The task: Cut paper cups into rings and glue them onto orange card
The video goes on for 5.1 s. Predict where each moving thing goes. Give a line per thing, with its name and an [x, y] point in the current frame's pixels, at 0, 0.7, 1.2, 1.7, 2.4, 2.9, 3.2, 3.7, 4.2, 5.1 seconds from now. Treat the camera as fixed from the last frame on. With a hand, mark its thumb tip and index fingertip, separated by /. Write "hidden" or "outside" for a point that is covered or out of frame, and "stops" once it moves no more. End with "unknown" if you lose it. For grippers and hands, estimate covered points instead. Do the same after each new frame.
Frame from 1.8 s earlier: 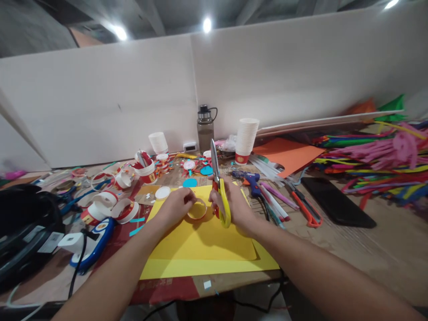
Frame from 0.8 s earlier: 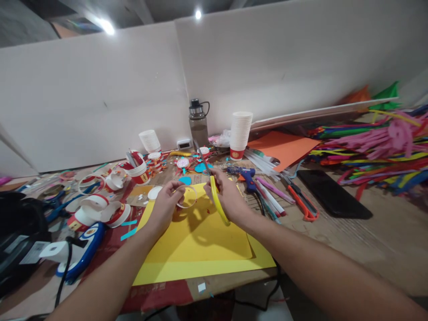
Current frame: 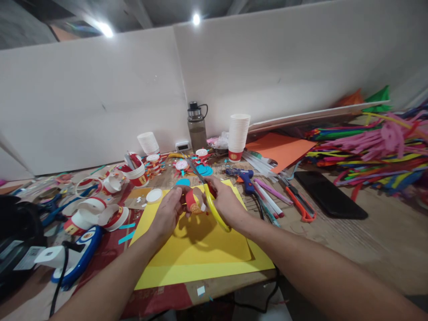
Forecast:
scissors with yellow and red handles: [206, 190] [202, 193] [202, 193] [201, 196] [203, 193] [197, 198] stops
red paper cup ring: [194, 201] [190, 208] [189, 207] [189, 209] [187, 208] [160, 192] stops
left hand: [181, 189]/[189, 191] [199, 202]/[193, 203] [199, 200]/[194, 200] [201, 201]/[194, 206] [198, 200]/[193, 203] [169, 181]/[166, 179] [171, 184]/[168, 181] [168, 183]/[167, 181] [167, 183]/[167, 185] [171, 185]/[170, 185]
right hand: [203, 197]/[197, 181] [198, 205]/[193, 186] [196, 204]/[193, 186] [199, 208]/[192, 189] [198, 202]/[194, 186] [190, 207]/[191, 193] [191, 207]/[192, 192] [192, 206]/[193, 195] [194, 205]/[193, 198] [194, 205]/[194, 194]

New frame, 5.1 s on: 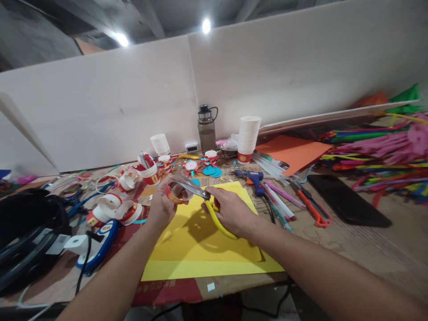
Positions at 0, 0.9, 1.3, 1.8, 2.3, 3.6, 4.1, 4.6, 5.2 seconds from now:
left hand: [187, 184]/[185, 184] [188, 184]/[187, 184] [186, 184]/[184, 185] [186, 183]/[185, 184] [182, 181]/[180, 181] [190, 186]/[188, 186] [190, 188]/[188, 192] [191, 188]/[189, 189] [188, 186]/[188, 187]

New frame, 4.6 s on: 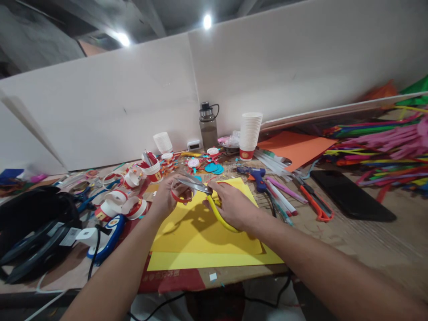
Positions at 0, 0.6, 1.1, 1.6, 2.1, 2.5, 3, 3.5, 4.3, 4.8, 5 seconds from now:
scissors with yellow and red handles: [209, 194] [209, 195] [209, 195] [210, 195] [209, 195] [209, 195] [210, 196] [211, 195] [210, 195] [218, 192] [217, 192]
red paper cup ring: [183, 190] [179, 188] [183, 191] [179, 187] [182, 192] [180, 189] [183, 191] [177, 186] [179, 190] [187, 194] [192, 192]
left hand: [191, 184]/[189, 185] [188, 182]/[188, 183] [192, 186]/[188, 186] [187, 180]/[185, 181] [193, 186]/[189, 189] [189, 182]/[186, 182] [190, 184]/[188, 185] [185, 178]/[182, 179] [189, 184]/[188, 187] [197, 188]/[196, 189] [203, 190]/[198, 193]
right hand: [206, 200]/[206, 187] [212, 200]/[209, 191] [209, 200]/[207, 189] [213, 201]/[210, 192] [210, 201]/[207, 189] [214, 202]/[210, 191] [211, 202]/[207, 189] [212, 201]/[209, 192] [212, 202]/[208, 190] [207, 190]/[207, 183] [205, 191]/[206, 183]

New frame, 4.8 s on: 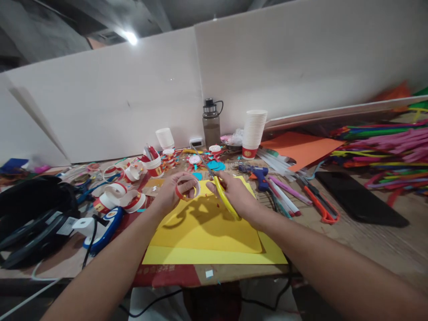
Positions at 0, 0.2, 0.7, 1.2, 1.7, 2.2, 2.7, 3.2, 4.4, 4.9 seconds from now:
scissors with yellow and red handles: [219, 187] [218, 188] [227, 174] [230, 177] [215, 176] [216, 184] [208, 186] stops
red paper cup ring: [187, 188] [192, 186] [191, 191] [192, 194] [189, 190] [183, 186] stops
left hand: [197, 182]/[196, 184] [203, 185]/[198, 188] [201, 187]/[200, 188] [205, 191]/[202, 190] [200, 190]/[197, 190] [193, 181]/[189, 185] [189, 176]/[187, 176] [191, 176]/[185, 177] [190, 177]/[185, 180] [190, 177]/[187, 180]
right hand: [207, 185]/[208, 179] [206, 185]/[206, 179] [214, 176]/[212, 171] [217, 178]/[211, 170] [210, 184]/[209, 165] [212, 188]/[207, 173] [209, 194]/[202, 180] [208, 196]/[202, 179] [209, 197]/[204, 182] [211, 195]/[205, 182]

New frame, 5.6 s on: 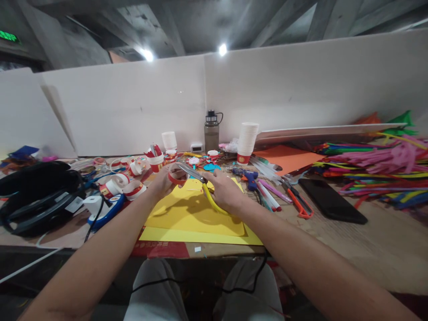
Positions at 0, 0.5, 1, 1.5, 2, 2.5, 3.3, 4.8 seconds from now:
left hand: [189, 171]/[186, 174] [185, 165]/[182, 170] [187, 171]/[186, 175] [186, 167]/[185, 170] [186, 169]/[184, 173] [183, 167]/[183, 169] [183, 164]/[184, 170] [187, 170]/[183, 172]

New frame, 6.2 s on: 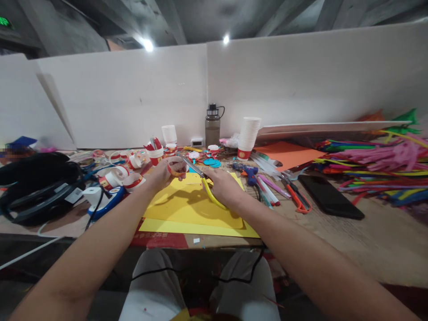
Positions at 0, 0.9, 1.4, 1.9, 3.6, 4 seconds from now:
scissors with yellow and red handles: [203, 178] [226, 176] [237, 177] stops
red paper cup ring: [177, 168] [181, 170] [186, 171] [175, 164] [196, 171] [194, 171]
left hand: [187, 165]/[187, 169] [183, 169]/[181, 169] [184, 169]/[183, 169] [179, 158]/[177, 158] [202, 181]/[202, 164] [201, 180]/[201, 165]
right hand: [205, 183]/[200, 172] [231, 179]/[230, 174] [202, 183]/[202, 180] unknown

